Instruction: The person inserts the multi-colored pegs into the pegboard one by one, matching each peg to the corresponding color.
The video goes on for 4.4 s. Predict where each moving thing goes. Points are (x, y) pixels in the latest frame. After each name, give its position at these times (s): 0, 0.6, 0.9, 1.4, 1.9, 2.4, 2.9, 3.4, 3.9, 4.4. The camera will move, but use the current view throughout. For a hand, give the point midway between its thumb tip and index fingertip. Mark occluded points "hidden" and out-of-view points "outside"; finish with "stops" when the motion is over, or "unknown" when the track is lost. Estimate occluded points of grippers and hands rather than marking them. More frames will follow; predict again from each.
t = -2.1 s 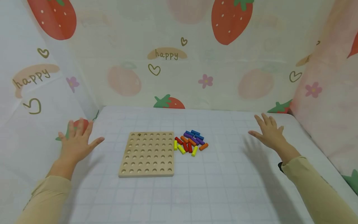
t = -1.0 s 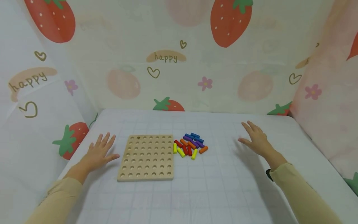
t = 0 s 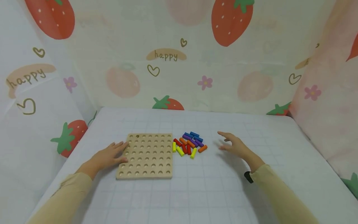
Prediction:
orange peg: (202, 149) (202, 149) (203, 149) (203, 149) (202, 149) (203, 145) (197, 138) (192, 134) (186, 133) (181, 131)
right hand: (214, 138) (200, 144) (200, 145) (201, 145) (201, 146) (201, 141) (196, 132) (191, 130) (185, 128) (180, 127)

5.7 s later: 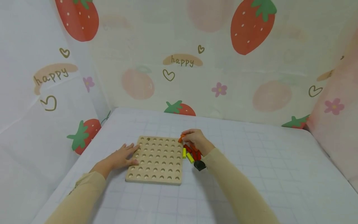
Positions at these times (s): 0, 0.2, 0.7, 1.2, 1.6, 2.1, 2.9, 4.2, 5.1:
yellow peg: (205, 161) (205, 161) (205, 161) (205, 161) (205, 161) (205, 161) (205, 161) (210, 181) (207, 164)
right hand: (180, 135) (178, 135) (184, 134) (197, 137) (198, 144) (197, 147) (196, 148) (209, 174) (205, 162)

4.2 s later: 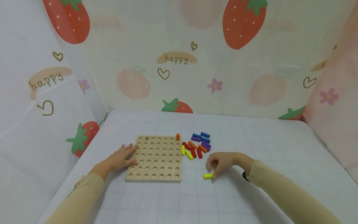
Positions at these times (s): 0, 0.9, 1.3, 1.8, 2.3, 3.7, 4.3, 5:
orange peg: (202, 149) (202, 149) (203, 149) (202, 149) (202, 147) (186, 129) (178, 128) (174, 133)
yellow peg: (208, 176) (205, 160) (205, 165) stops
right hand: (207, 169) (203, 158) (202, 150) (200, 149) (200, 148) (186, 126) (177, 123) (172, 128)

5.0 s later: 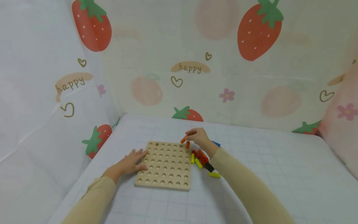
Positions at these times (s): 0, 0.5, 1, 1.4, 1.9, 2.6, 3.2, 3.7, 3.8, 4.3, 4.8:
orange peg: (201, 154) (201, 154) (201, 154) (201, 154) (201, 154) (201, 153) (201, 153) (202, 151) (202, 150) (199, 144) (198, 137)
right hand: (183, 134) (181, 138) (180, 137) (184, 135) (196, 142) (198, 149) (198, 150) (198, 150) (199, 149) (197, 143) (196, 137)

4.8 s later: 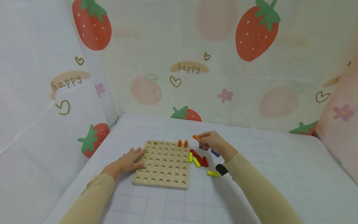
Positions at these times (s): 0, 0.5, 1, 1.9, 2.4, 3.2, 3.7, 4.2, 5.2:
orange peg: (196, 138) (194, 135) (187, 134) (176, 139) (175, 142) stops
right hand: (194, 137) (193, 134) (188, 130) (176, 134) (174, 136) (172, 136) (178, 134) (192, 132) (215, 145)

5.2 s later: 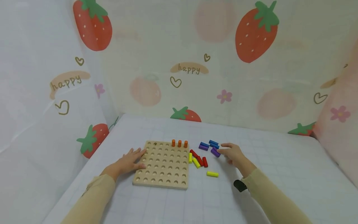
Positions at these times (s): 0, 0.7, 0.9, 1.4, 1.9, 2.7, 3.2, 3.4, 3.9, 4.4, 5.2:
purple peg: (216, 151) (216, 151) (216, 150) (217, 150) (216, 147) (204, 144) (194, 145) (192, 146) (189, 148) (187, 149) (186, 149)
right hand: (215, 146) (214, 150) (214, 150) (215, 151) (216, 148) (203, 141) (194, 142) (191, 143) (188, 144) (186, 145) (184, 144)

